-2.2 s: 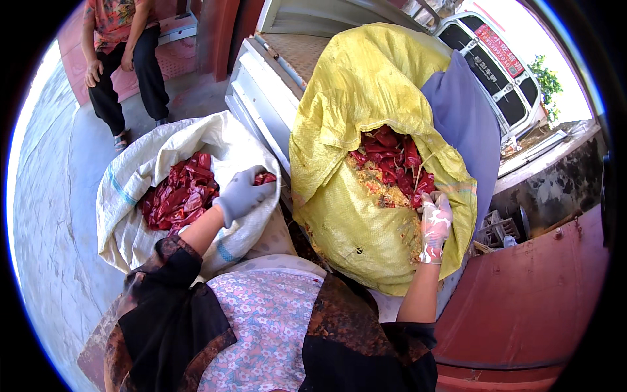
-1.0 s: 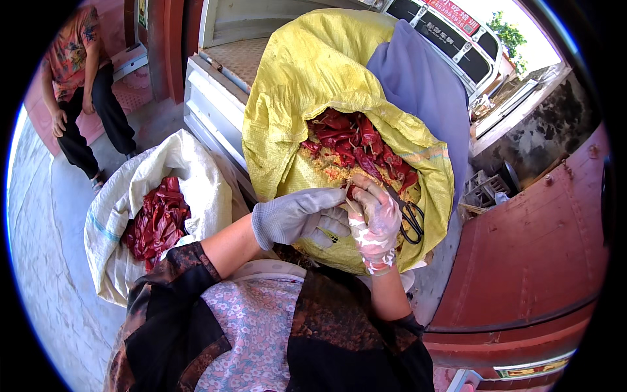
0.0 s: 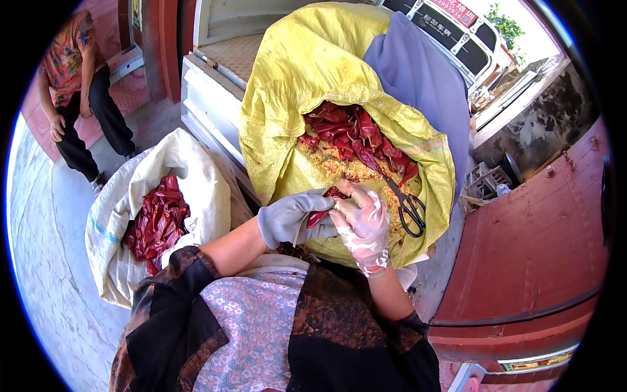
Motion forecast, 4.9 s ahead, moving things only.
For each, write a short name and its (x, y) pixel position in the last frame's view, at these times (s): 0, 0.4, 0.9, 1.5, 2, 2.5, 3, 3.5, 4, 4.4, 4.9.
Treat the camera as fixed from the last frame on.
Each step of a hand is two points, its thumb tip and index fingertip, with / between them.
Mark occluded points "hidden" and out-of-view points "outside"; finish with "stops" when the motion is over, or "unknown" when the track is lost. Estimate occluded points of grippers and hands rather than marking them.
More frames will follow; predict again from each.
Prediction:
dried red chili pepper: (322, 208) (330, 208) (324, 214) (340, 204) (336, 197) (341, 199) (325, 187) (320, 183) (316, 179) (320, 188) (321, 189)
dried red chili pepper: (366, 126) (366, 126) (366, 126) (366, 126) (366, 126) (366, 126) (366, 126) (370, 138) (332, 198) (325, 209) (316, 214)
long pale chili stem: hidden (293, 232) (301, 215) (331, 210) (340, 217) (405, 168) hidden hidden hidden hidden hidden
left hand: (327, 196)/(344, 198) (334, 216)/(346, 203) (321, 186)/(343, 202) (338, 202)/(342, 215) (344, 198)/(339, 211) (341, 200)/(339, 213) (328, 199)/(337, 200) (331, 195)/(336, 192) (334, 184)/(334, 193) (334, 196)/(337, 198) (339, 200)/(331, 212)
right hand: (335, 214)/(337, 202) (341, 201)/(340, 187) (338, 200)/(338, 188) (347, 193)/(346, 190) (358, 187)/(356, 181) (384, 179)/(374, 172) (384, 179)/(385, 173) (377, 163)/(381, 163) (338, 201)/(344, 200) (343, 187)/(339, 177) (342, 192)/(341, 186)

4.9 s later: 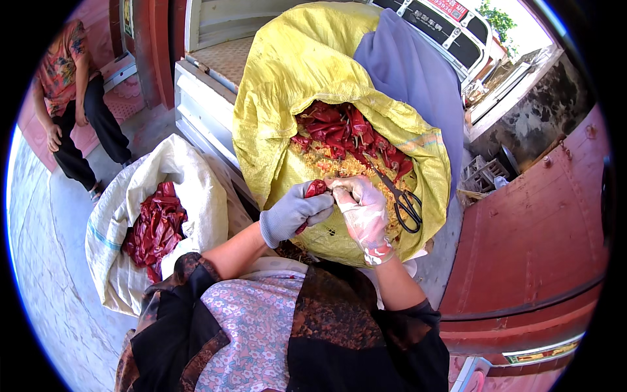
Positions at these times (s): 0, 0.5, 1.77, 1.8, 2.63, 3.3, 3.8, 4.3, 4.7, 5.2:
dried red chili pepper: (315, 188) (314, 191) (309, 176) (310, 175) (313, 184) (297, 179) (309, 179) (308, 182) (311, 193) (308, 192)
dried red chili pepper: (310, 214) (329, 194) (317, 188) (319, 188) hidden hidden hidden hidden hidden hidden
dried red chili pepper: hidden hidden (354, 186) (348, 188) (312, 215) (298, 213) (319, 215) (314, 216) (309, 222) (312, 217)
dried red chili pepper: hidden hidden hidden hidden (401, 185) (400, 183) (343, 189) (335, 192) (325, 198) (333, 196)
left hand: (333, 198)/(325, 212) (331, 199)/(328, 205) (335, 192)/(333, 188) (336, 193)/(335, 189) (332, 201)/(334, 197) (318, 195)/(323, 188) (334, 191)/(345, 183) (331, 197)/(338, 180) (338, 213)/(340, 199) (335, 207)/(333, 196)
right hand: (336, 191)/(335, 185) (346, 183)/(338, 180) (382, 172)/(383, 170) (374, 174)/(375, 172) (356, 177)/(347, 179) (405, 189)/(412, 184) (338, 208)/(350, 210) (345, 187)/(349, 182) (335, 197)/(336, 192) (348, 184)/(340, 183)

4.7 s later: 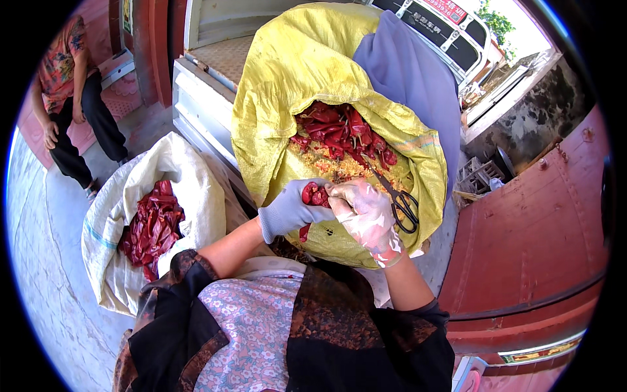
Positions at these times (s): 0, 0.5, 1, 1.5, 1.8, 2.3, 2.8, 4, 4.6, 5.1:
dried red chili pepper: (310, 193) (306, 192) (254, 177) hidden hidden hidden hidden hidden hidden hidden
dried red chili pepper: (308, 221) (311, 216) (266, 215) hidden hidden hidden hidden hidden hidden hidden
dried red chili pepper: (324, 198) (332, 196) (279, 179) hidden hidden hidden hidden hidden hidden hidden
dried red chili pepper: hidden hidden hidden hidden (319, 133) (346, 123) (314, 176) (327, 191) (326, 189) (330, 198)
left hand: (336, 213)/(338, 199) (333, 207)/(331, 196) (282, 189)/(287, 181) (145, 184)/(150, 185) (160, 202)/(161, 201) (184, 202)/(179, 196) (213, 193)/(200, 162) (326, 201)/(328, 192) (327, 193)/(332, 203) (326, 202)/(327, 220)
right hand: (334, 196)/(335, 192) (347, 184)/(339, 183) (343, 189)/(339, 180) (303, 151)/(310, 135) (322, 142)/(331, 134) (357, 143)/(360, 127) (341, 179)/(330, 150) (333, 183)/(331, 177) (340, 181)/(328, 177) (333, 185)/(330, 188)

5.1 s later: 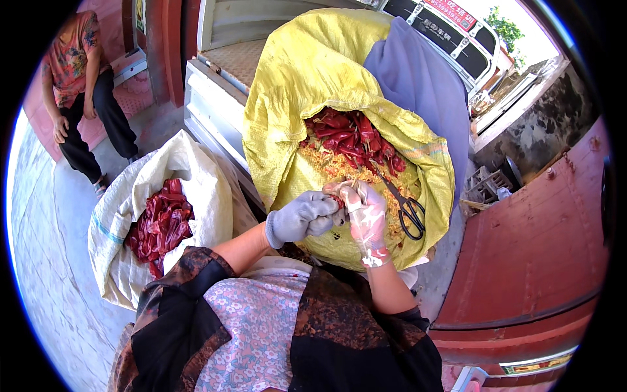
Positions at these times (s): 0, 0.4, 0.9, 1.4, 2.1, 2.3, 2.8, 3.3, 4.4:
dried red chili pepper: (338, 202) (339, 207) (326, 194) (310, 187) (314, 186) (310, 183) (313, 177) (326, 186) (323, 188)
dried red chili pepper: hidden hidden hidden hidden hidden hidden (367, 174) (339, 186) (339, 189)
left hand: (333, 206)/(334, 224) (340, 214)/(345, 225) (330, 205)/(338, 209) (321, 198)/(323, 201) (324, 197)/(326, 199) (320, 195)/(323, 196) (324, 186)/(330, 181) (341, 198)/(348, 179) (340, 200)/(336, 207)
right hand: (342, 189)/(338, 193) (352, 189)/(343, 193) (359, 190)/(357, 184) (368, 163)/(373, 160) (360, 170)/(369, 162) (369, 168)/(375, 167) (387, 182)/(391, 177) (349, 188)/(354, 178) (350, 185)/(352, 185)

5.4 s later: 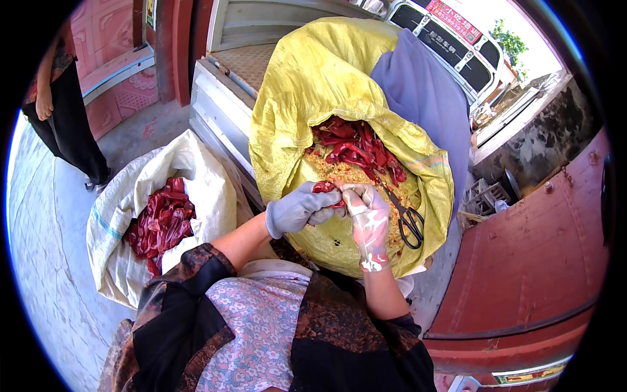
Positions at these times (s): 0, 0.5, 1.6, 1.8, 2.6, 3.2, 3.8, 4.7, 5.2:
dried red chili pepper: (322, 188) (320, 190) (191, 165) (159, 189) hidden hidden hidden hidden hidden
dried red chili pepper: (336, 201) (334, 194) (208, 167) (174, 187) hidden hidden hidden hidden hidden
dried red chili pepper: hidden hidden hidden hidden (327, 163) (316, 177) (323, 177) (304, 184) (291, 180)
left hand: (338, 194)/(333, 211) (340, 195)/(340, 204) (204, 165)/(208, 172) (171, 192)/(172, 191) (269, 192)/(264, 154) (313, 184)/(316, 191) (318, 181)/(328, 188) (299, 194)/(316, 187) (306, 191)/(310, 184)
right hand: (345, 192)/(345, 187) (347, 191)/(347, 190) (346, 182)/(349, 177) (326, 156)/(329, 151) (345, 168)/(348, 164) (324, 178)/(328, 165) (338, 168)/(329, 166) (352, 182)/(354, 167) (348, 150)/(348, 142)

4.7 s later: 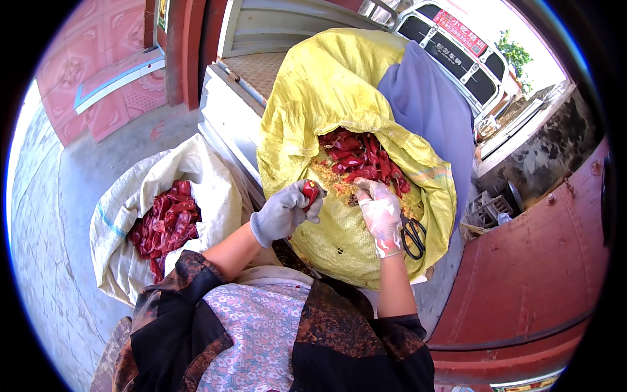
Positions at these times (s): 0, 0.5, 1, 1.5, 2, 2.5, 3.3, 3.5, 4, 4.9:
dried red chili pepper: (310, 192) (297, 188) (310, 180) (312, 185) (315, 195) (316, 196) (309, 195) (267, 184) hidden hidden
dried red chili pepper: hidden hidden (333, 187) (316, 210) (310, 215) (326, 206) (320, 201) (279, 193) hidden hidden
dried red chili pepper: hidden hidden hidden hidden hidden hidden hidden hidden (359, 173) (316, 196)
left hand: (305, 202)/(322, 196) (311, 199)/(316, 193) (327, 182)/(328, 166) (325, 192)/(327, 193) (329, 207)/(322, 217) (332, 208)/(337, 211) (324, 206)/(332, 204) (276, 195)/(286, 190) (178, 202)/(173, 185) (315, 204)/(332, 202)
right hand: (357, 192)/(359, 178) (354, 160)/(353, 153) (337, 178)/(337, 183) (324, 203)/(334, 203) (330, 195)/(327, 182) (346, 186)/(340, 185) (344, 196)/(337, 188) (355, 201)/(352, 192) (368, 176)/(364, 163) (343, 190)/(350, 161)

